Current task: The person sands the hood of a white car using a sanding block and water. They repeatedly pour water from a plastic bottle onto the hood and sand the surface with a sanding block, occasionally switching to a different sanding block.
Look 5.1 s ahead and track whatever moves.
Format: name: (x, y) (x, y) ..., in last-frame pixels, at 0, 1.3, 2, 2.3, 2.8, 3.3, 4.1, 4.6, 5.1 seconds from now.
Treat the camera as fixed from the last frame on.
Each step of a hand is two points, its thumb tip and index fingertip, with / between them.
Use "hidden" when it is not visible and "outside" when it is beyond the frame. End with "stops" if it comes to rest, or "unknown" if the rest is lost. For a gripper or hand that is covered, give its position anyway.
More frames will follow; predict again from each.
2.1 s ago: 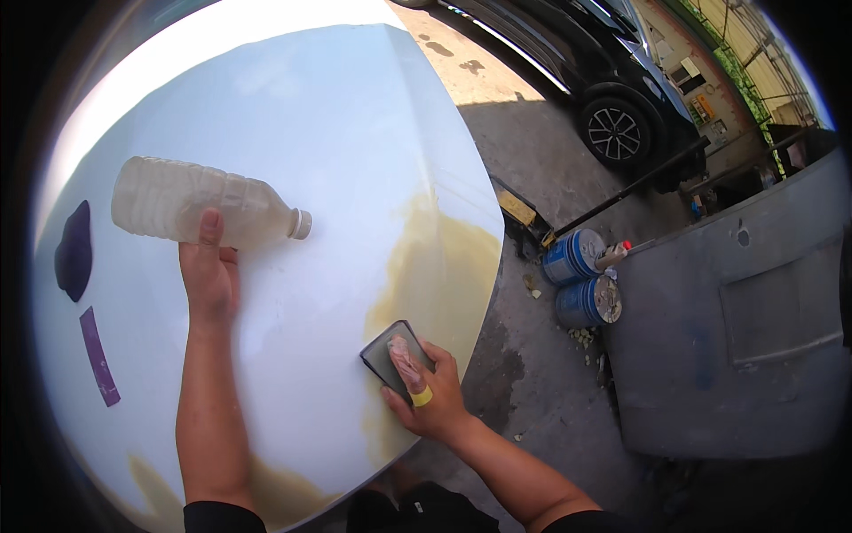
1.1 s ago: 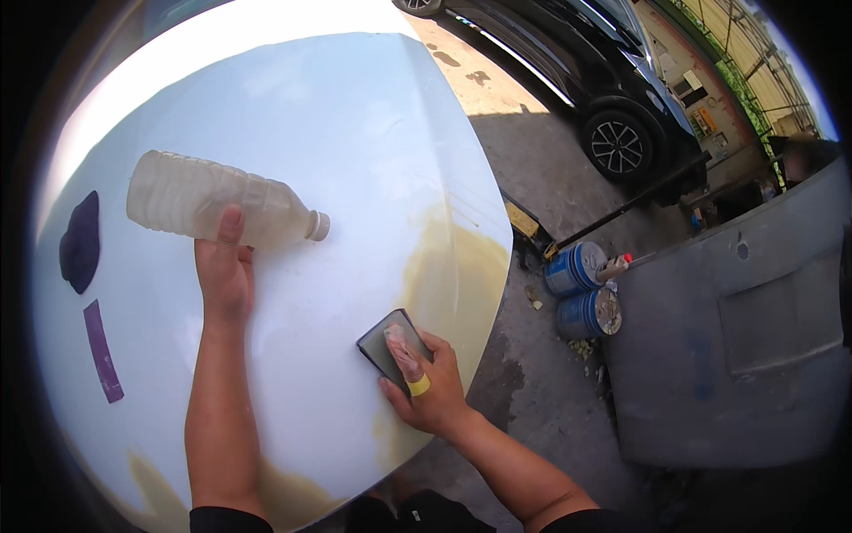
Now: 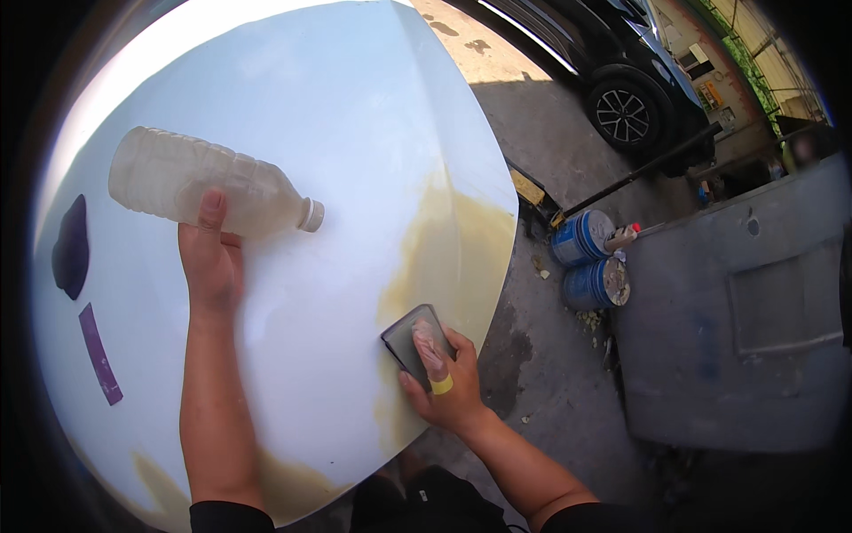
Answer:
translucent plastic water bottle: (206, 187) (235, 167) (248, 248) (263, 242) (263, 248) (252, 241) (238, 234) (227, 232) (228, 232)
gray-green sanding block with purple sandpaper: (419, 344) (442, 239) (398, 435) (463, 316) (454, 328) (457, 348) (464, 372) (442, 404) (398, 448)
left hand: (208, 188)/(221, 160) (222, 160)/(239, 133) (241, 258)/(261, 215) (259, 255)/(273, 209) (260, 258)/(275, 215) (248, 247)/(261, 208) (227, 234)/(241, 199) (218, 231)/(229, 198) (217, 234)/(229, 200)
right hand: (408, 358)/(420, 317) (425, 273)/(448, 229) (382, 446)/(404, 419) (434, 348)/(465, 315) (423, 360)/(454, 327) (427, 374)/(460, 344) (428, 400)/(461, 372) (407, 428)/(444, 406) (383, 459)/(410, 437)

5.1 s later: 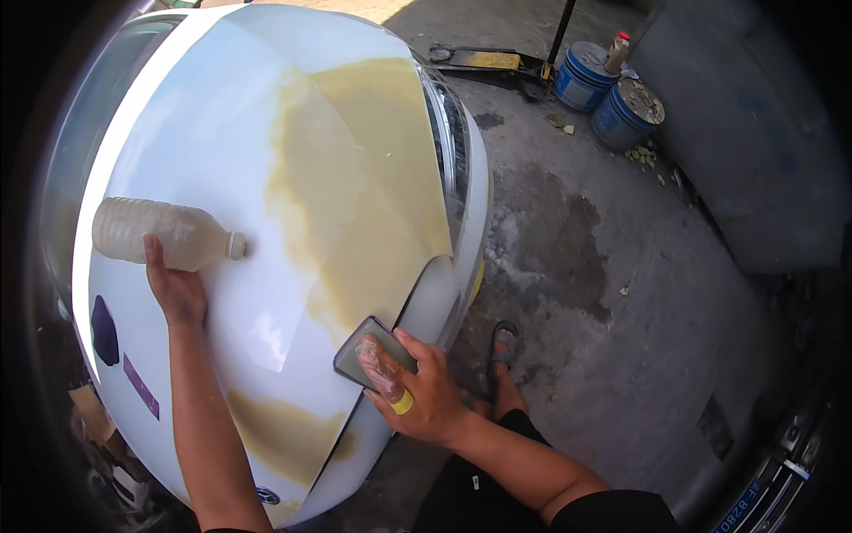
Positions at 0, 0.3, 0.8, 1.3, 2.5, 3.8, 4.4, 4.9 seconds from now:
translucent plastic water bottle: (162, 235) (165, 237) (165, 237) (164, 237) (158, 249) stops
gray-green sanding block with purple sandpaper: (374, 356) (383, 255) (362, 265) (356, 265) (320, 176) (287, 187) (340, 328) (331, 276)
left hand: (145, 237)/(161, 216) (149, 237)/(167, 216) (152, 243)/(169, 218) (154, 242)/(168, 218) (154, 253)/(163, 232) (149, 246)/(161, 229) stops
right hand: (374, 377)/(369, 334) (382, 311)/(373, 259) (365, 310)/(356, 254) (363, 301)/(346, 251) (326, 214)/(307, 160) (299, 222)/(278, 168) (353, 347)/(312, 310) (337, 307)/(312, 258)

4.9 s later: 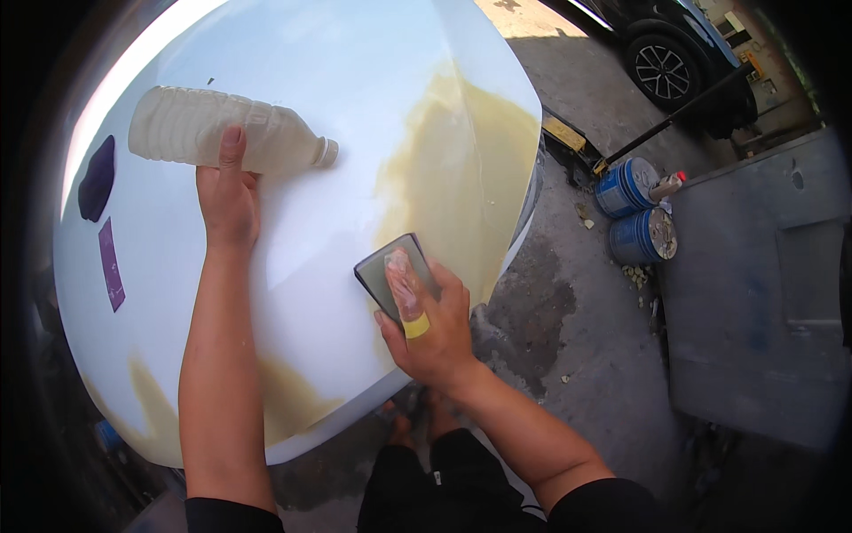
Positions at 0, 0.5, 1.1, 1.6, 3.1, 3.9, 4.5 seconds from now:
translucent plastic water bottle: (226, 133) (230, 135) (228, 144) (228, 150) (237, 160) (242, 145) (240, 140)
gray-green sanding block with purple sandpaper: (397, 276) (436, 242) (438, 283) (428, 191) (412, 211) (467, 130) (469, 147)
left hand: (227, 124)/(238, 109) (226, 127)/(239, 114) (228, 143)/(235, 133) (237, 154)/(238, 139) (244, 169)/(241, 144) (236, 153)/(253, 132) (231, 143)/(252, 122)
right hand: (382, 303)/(392, 252) (419, 269)/(437, 217) (422, 302)/(434, 250) (417, 207)/(429, 154) (397, 232)/(404, 179) (443, 168)/(466, 123) (442, 191)/(464, 148)

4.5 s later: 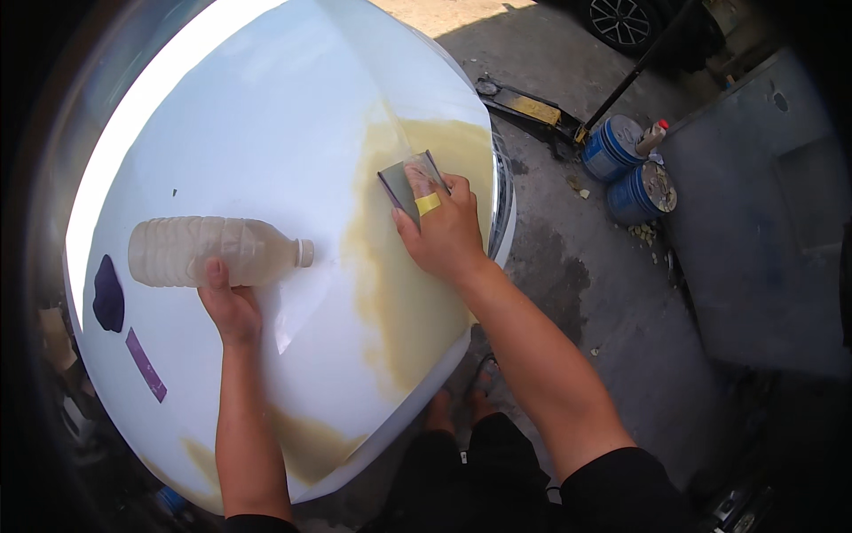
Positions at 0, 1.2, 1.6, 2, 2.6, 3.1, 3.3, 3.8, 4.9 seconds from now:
gray-green sanding block with purple sandpaper: (414, 187) (440, 345) (457, 343) (455, 350) (434, 285) (409, 275) (386, 144) (367, 138) (401, 183)
left hand: (207, 262)/(218, 228) (194, 264)/(207, 233) (189, 264)/(204, 232) (195, 272)/(207, 238) (206, 272)/(214, 236) (220, 271)/(224, 235) stops
right hand: (402, 236)/(410, 190) (420, 367)/(428, 331) (431, 366)/(442, 331) (434, 364)/(445, 328) (424, 312)/(430, 267) (409, 299)/(413, 250) (386, 187)/(396, 139) (368, 179)/(376, 132) (402, 226)/(410, 178)

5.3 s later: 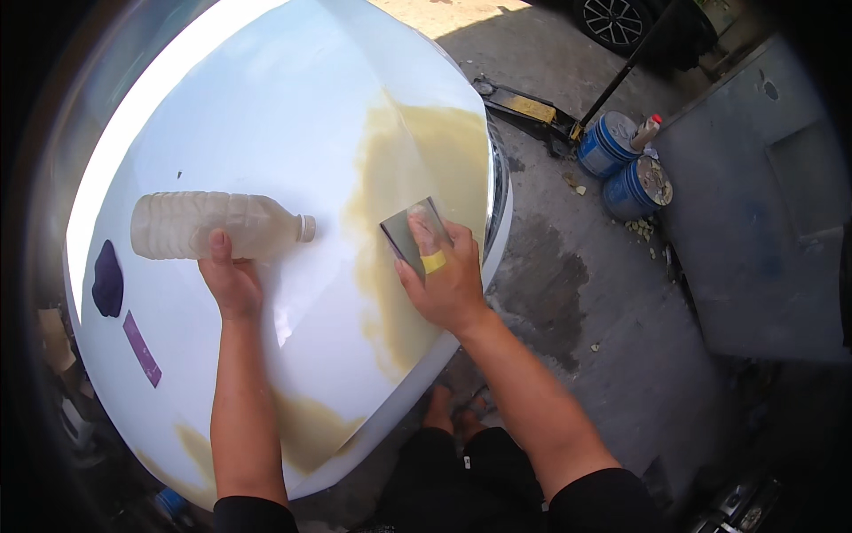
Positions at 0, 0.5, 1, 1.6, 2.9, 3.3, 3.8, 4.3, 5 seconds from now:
translucent plastic water bottle: (217, 227) (216, 224) (215, 224) (219, 230) (231, 264) (462, 302) (439, 305) (477, 299) (494, 312)
gray-green sanding block with purple sandpaper: (417, 236) (404, 225) (374, 198) (412, 207) (456, 117) stops
left hand: (212, 234)/(222, 205) (211, 229)/(223, 201) (211, 231)/(220, 202) (215, 236)/(223, 207) (287, 251)/(246, 214) (424, 296)/(439, 261) (367, 307)/(310, 266) (365, 110)/(327, 86) (394, 150)/(368, 104)
right hand: (404, 274)/(410, 229) (391, 271)/(400, 222) (364, 246)/(371, 198) (405, 252)/(411, 204) (449, 134)/(468, 100) (464, 289)/(462, 226) (456, 304)/(444, 237) (497, 301)/(494, 234) (512, 313)/(499, 256)

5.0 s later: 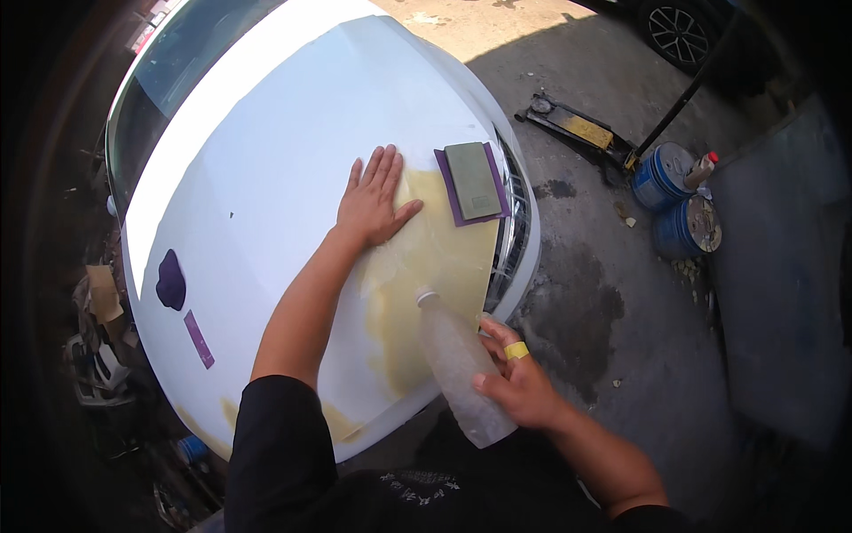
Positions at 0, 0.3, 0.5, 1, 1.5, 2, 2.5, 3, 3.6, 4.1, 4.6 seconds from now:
translucent plastic water bottle: (465, 372) (483, 377) (488, 378) (493, 396) (479, 429) (445, 457) (469, 447) (446, 453) (457, 454) (451, 461) (465, 464)
left hand: (416, 204)/(395, 157) (436, 222)/(411, 175) (445, 296)/(432, 248) (423, 278)/(395, 233) (451, 313)/(438, 269) (393, 393)/(375, 358) (453, 345)/(457, 299) (382, 396)/(405, 376) (436, 355)/(441, 320) (391, 388)/(368, 355) (450, 340)/(424, 298)
right hand: (475, 379)/(485, 322) (494, 383)/(496, 330) (501, 385)/(499, 333) (504, 399)/(499, 349) (489, 437)/(495, 388) (452, 465)/(460, 417) (474, 455)/(483, 410) (453, 459)/(457, 419) (465, 461)/(471, 418) (457, 467)/(464, 424) (471, 472)/(479, 427)

